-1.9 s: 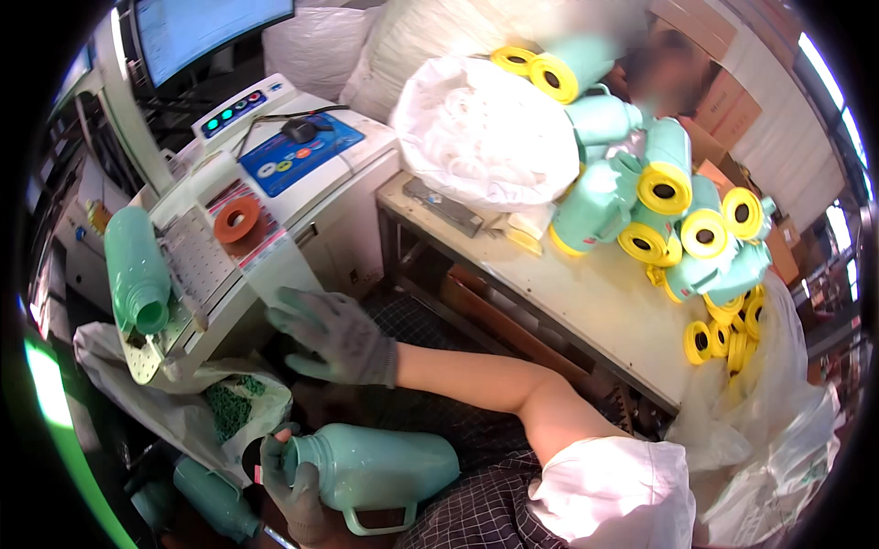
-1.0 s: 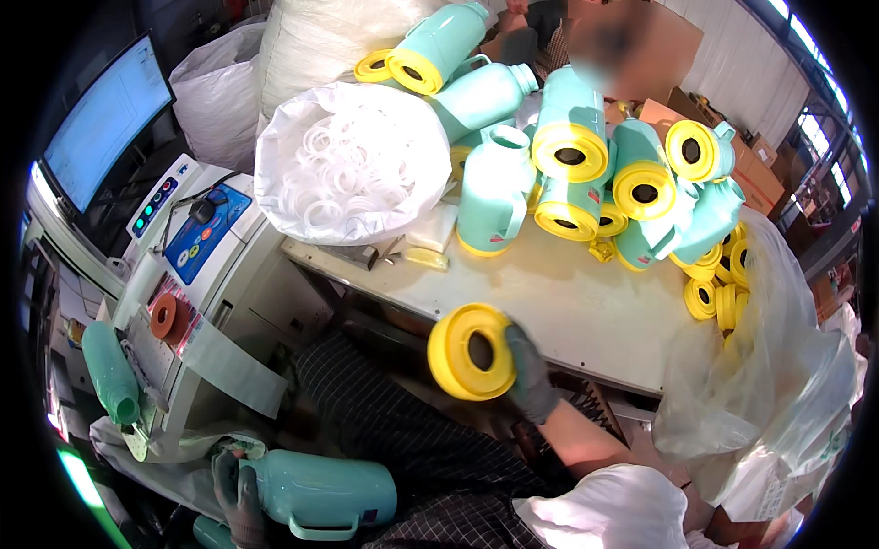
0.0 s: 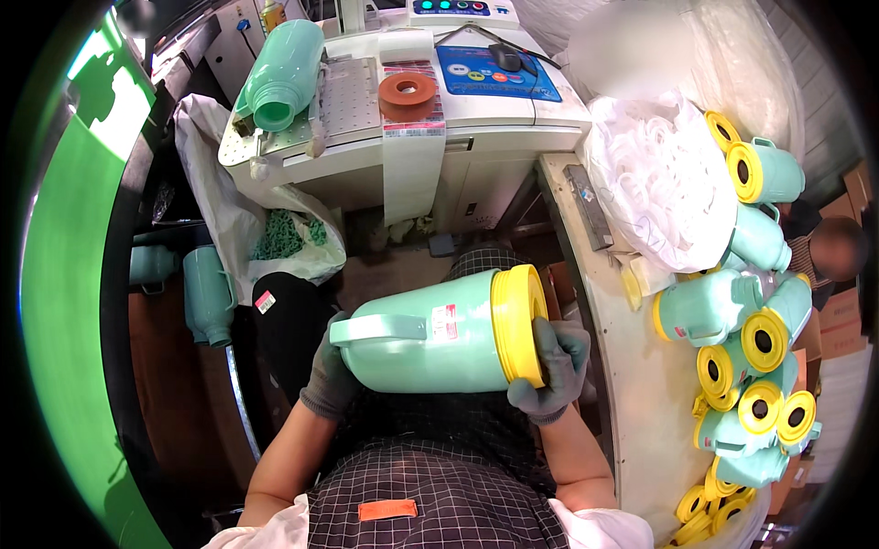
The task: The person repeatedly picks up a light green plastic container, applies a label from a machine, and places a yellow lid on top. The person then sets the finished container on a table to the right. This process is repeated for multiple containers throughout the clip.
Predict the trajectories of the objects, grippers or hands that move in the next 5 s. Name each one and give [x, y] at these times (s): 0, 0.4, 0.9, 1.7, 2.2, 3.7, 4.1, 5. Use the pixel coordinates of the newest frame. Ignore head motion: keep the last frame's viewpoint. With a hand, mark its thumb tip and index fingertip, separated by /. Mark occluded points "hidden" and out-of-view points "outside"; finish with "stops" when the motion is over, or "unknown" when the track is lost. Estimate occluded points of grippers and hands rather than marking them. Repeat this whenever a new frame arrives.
light green plastic jug: [423, 336] [422, 343] [619, 249] [781, 221] [781, 231] [776, 236] stops
light green plastic jug: [209, 294] [209, 294] [209, 294] [209, 294] [209, 291] [406, 371] [402, 361] [413, 386]
round yellow lid: [519, 327] [513, 336] [673, 276] [749, 237] [743, 241] [737, 246] stops
small green plastic scrap: hidden hidden hidden hidden hidden [458, 373] [490, 367] [597, 337]
left hand: [340, 317]/[365, 315] [325, 321]/[331, 321] [386, 354]/[369, 254] [266, 321]/[247, 310] [252, 312]/[233, 298] [387, 311]/[391, 321] [459, 404]/[471, 349] [459, 429]/[478, 368]
right hand: [506, 389]/[537, 320] [510, 373]/[522, 345] [700, 309]/[690, 272] [726, 229]/[743, 219] [761, 259]/[779, 241] [489, 395]/[480, 382] [463, 393]/[455, 380] [579, 334]/[578, 321]

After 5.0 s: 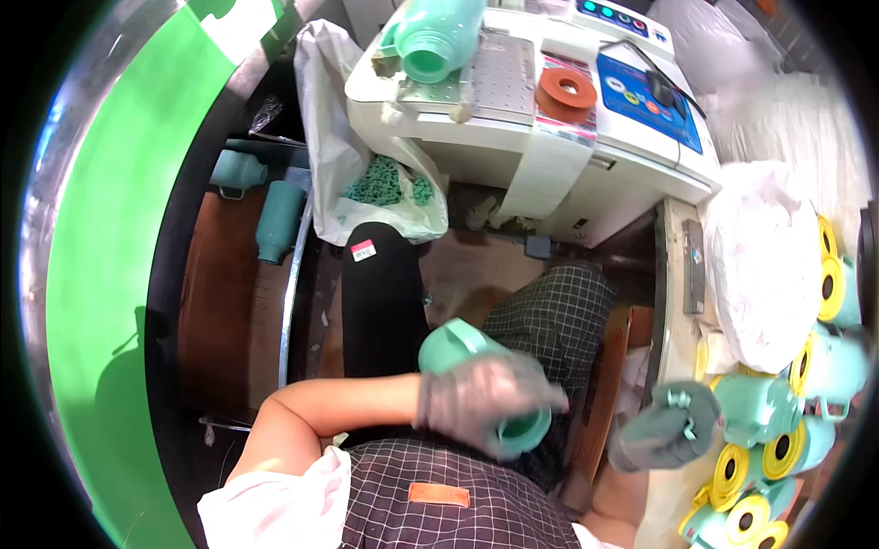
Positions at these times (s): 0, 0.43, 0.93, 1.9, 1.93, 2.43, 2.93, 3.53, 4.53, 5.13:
light green plastic jug: [478, 380] [491, 375] [503, 379] [503, 379] [503, 379] [508, 389] [478, 359] [497, 362] [461, 373] [462, 375]
strip of red barcode labels: [549, 165] [549, 165] [564, 162] [572, 176] [576, 176] [566, 147] stops
orange tape roll: [566, 93] [566, 93] [573, 94] [576, 76] stops
translucent white plastic ring: hidden hidden hidden hidden hidden hidden hidden [556, 338] [513, 321] hidden
left hand: [514, 442]/[560, 393] [497, 429]/[539, 384] [555, 163]/[543, 155] [535, 264]/[527, 263] [535, 263]/[527, 261] [516, 390]/[536, 331] [505, 384]/[539, 320] [531, 382]/[562, 322] [497, 327]/[518, 303] [497, 333]/[504, 321]
right hand: [668, 400]/[672, 388] [489, 196]/[513, 144] [564, 122]/[583, 95] [571, 96]/[590, 76] [574, 98]/[594, 74] [628, 339]/[636, 322] [746, 324]/[755, 316] [591, 304]/[570, 292] [483, 375]/[508, 345] [494, 381]/[517, 370]

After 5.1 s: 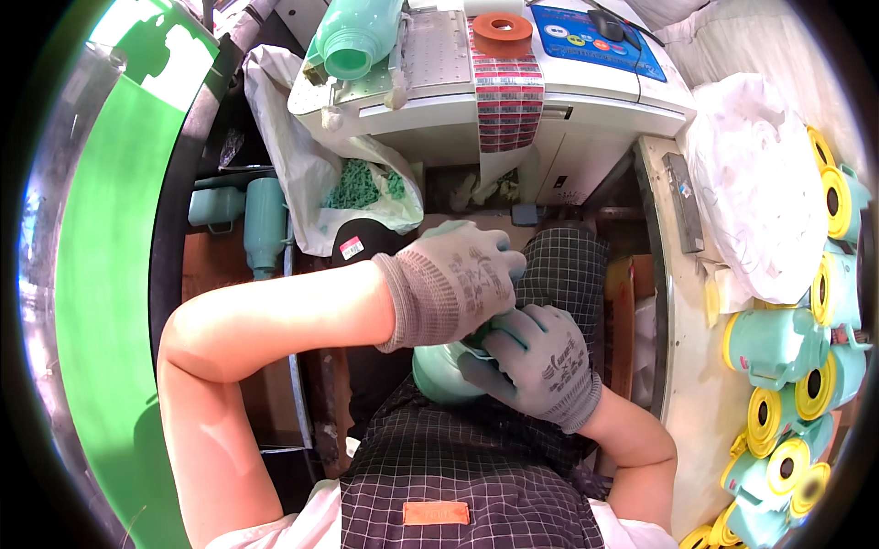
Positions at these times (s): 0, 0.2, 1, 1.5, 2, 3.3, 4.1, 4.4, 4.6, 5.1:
light green plastic jug: [358, 30] [358, 30] [358, 30] [358, 30] [358, 30] [367, 347] [435, 351] [438, 336] [449, 326] [447, 324]
light green plastic jug: [456, 361] [459, 359] [461, 274] [460, 281] [449, 287] [365, 9] [362, 22] stops
small red and white label: [352, 247] [352, 247] [352, 247] [354, 249] [372, 271] hidden hidden hidden hidden hidden
left hand: [466, 314]/[471, 301] [492, 315]/[500, 295] [361, 252]/[343, 239] [361, 252]/[348, 249] [381, 272]/[377, 267] [386, 351]/[349, 271] [373, 300]/[395, 248] [393, 269]/[405, 238] [433, 250]/[450, 222] [441, 248]/[444, 218]
right hand: [471, 364]/[491, 349] [476, 371]/[502, 353] [491, 366]/[544, 297] [479, 370]/[528, 304] [471, 373]/[503, 319] [407, 77]/[372, 25] [390, 168]/[382, 108] [663, 407]/[694, 402] [697, 501]/[707, 510] [682, 524]/[690, 530]

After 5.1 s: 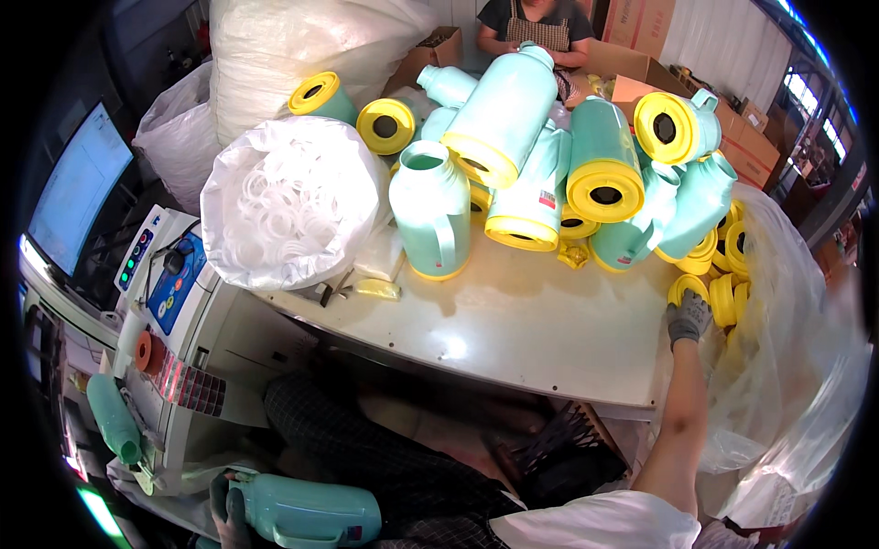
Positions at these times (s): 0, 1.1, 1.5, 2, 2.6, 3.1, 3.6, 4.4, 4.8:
light green plastic jug: [308, 512] [247, 511] [273, 507] [271, 497] [364, 69] hidden hidden [377, 134] [377, 134]
light green plastic jug: hidden outside outside outside outside outside outside [298, 533] outside
round yellow lid: [688, 292] [230, 481] [312, 454] [318, 446] [365, 177] hidden hidden hidden hidden
left hand: [235, 490]/[230, 474] [257, 526]/[263, 505] [236, 540]/[240, 525] [240, 538]/[228, 520] [246, 510]/[189, 490] outside outside [326, 524]/[279, 469] [348, 540]/[303, 488]
right hand: [673, 307]/[686, 294] [300, 494]/[266, 447] [269, 423]/[255, 391] [307, 477]/[286, 423] [370, 199]/[370, 174] [301, 296]/[301, 294] [273, 417]/[266, 408] [320, 491]/[310, 490] [352, 522]/[342, 516]

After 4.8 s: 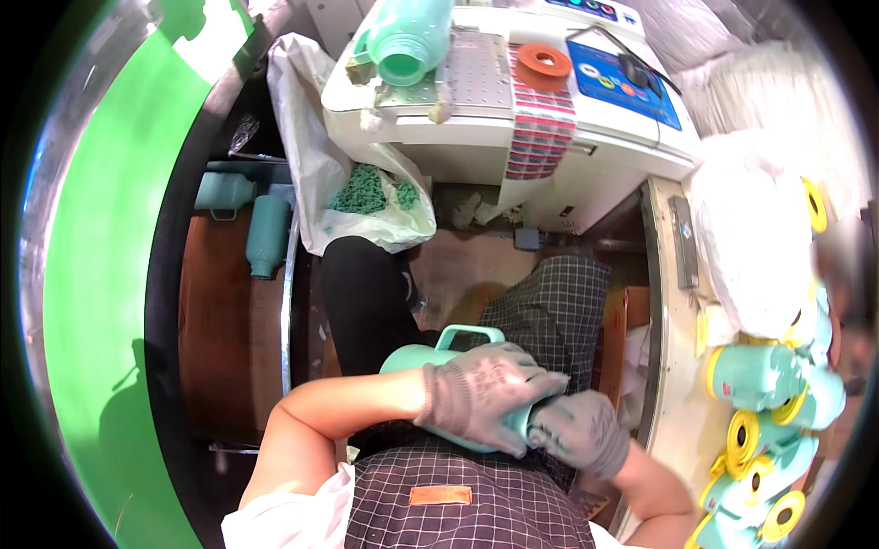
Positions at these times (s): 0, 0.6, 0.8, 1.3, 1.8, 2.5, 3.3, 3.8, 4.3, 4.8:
light green plastic jug: [446, 391] [406, 383] [424, 385] [492, 375] [475, 355] [488, 362] [470, 370] [477, 365] [523, 401] [631, 301]
translucent white plastic ring: hidden hidden hidden hidden [766, 257] [527, 325] hidden hidden hidden hidden
left hand: [514, 444]/[555, 374] [469, 449]/[495, 377] [471, 451]/[509, 382] [483, 387]/[521, 322] [475, 342]/[492, 276] [508, 362]/[509, 330] [497, 326]/[492, 304] [494, 309]/[502, 298] [542, 353]/[553, 328] [520, 123]/[514, 113]
right hand: [532, 434]/[535, 422] [529, 269]/[544, 234] [453, 229]/[484, 176] [734, 335]/[739, 333] [761, 259]/[766, 253] [552, 295]/[547, 280] [480, 364]/[506, 337] [484, 363]/[512, 346] [589, 420]/[600, 377] [599, 387]/[664, 359]

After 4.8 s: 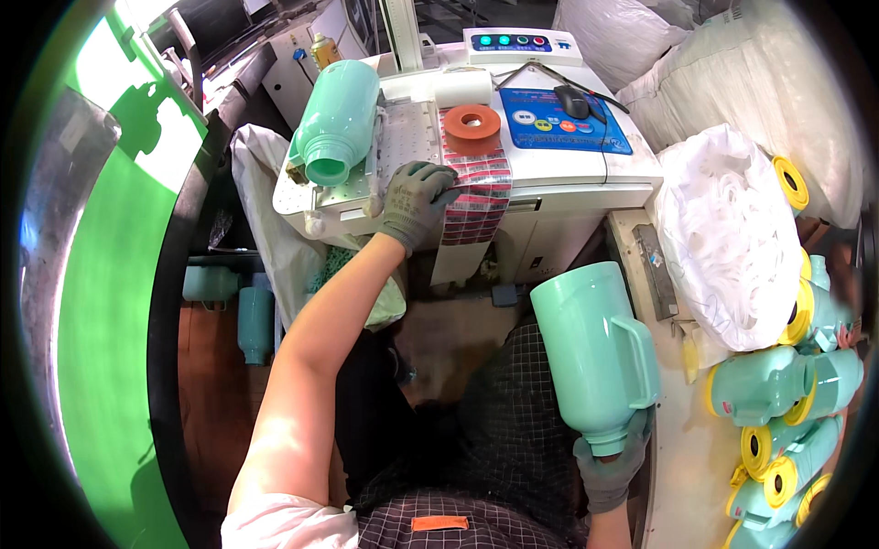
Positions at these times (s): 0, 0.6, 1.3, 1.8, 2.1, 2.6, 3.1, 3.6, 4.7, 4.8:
light green plastic jug: [338, 119] [338, 119] [338, 119] [267, 236] [365, 443] [379, 429] [430, 434] [462, 440] [410, 449] [409, 449]
light green plastic jug: [593, 353] [573, 361] [587, 356] [509, 140] [347, 107] [343, 110] [334, 121] stops
round yellow lid: hidden hidden hidden hidden hidden hidden hidden outside [613, 430] [599, 421]
small red and white label: hidden [530, 315] [573, 314] hidden hidden hidden hidden hidden hidden hidden
left hand: [455, 193]/[446, 185] [512, 315]/[507, 312] [420, 274]/[391, 244] [335, 292]/[296, 261] [403, 426]/[380, 363] [399, 413]/[386, 358] [384, 367]/[395, 327] [423, 376]/[429, 353] [378, 402]/[377, 360] [380, 404]/[378, 362]
right hand: [573, 442]/[640, 403] [563, 438]/[585, 431] [578, 439]/[614, 423] [531, 264]/[534, 221] [368, 167]/[332, 157] [325, 187]/[296, 157] [631, 448]/[669, 433] outside [654, 398]/[640, 384] [642, 395]/[633, 383]

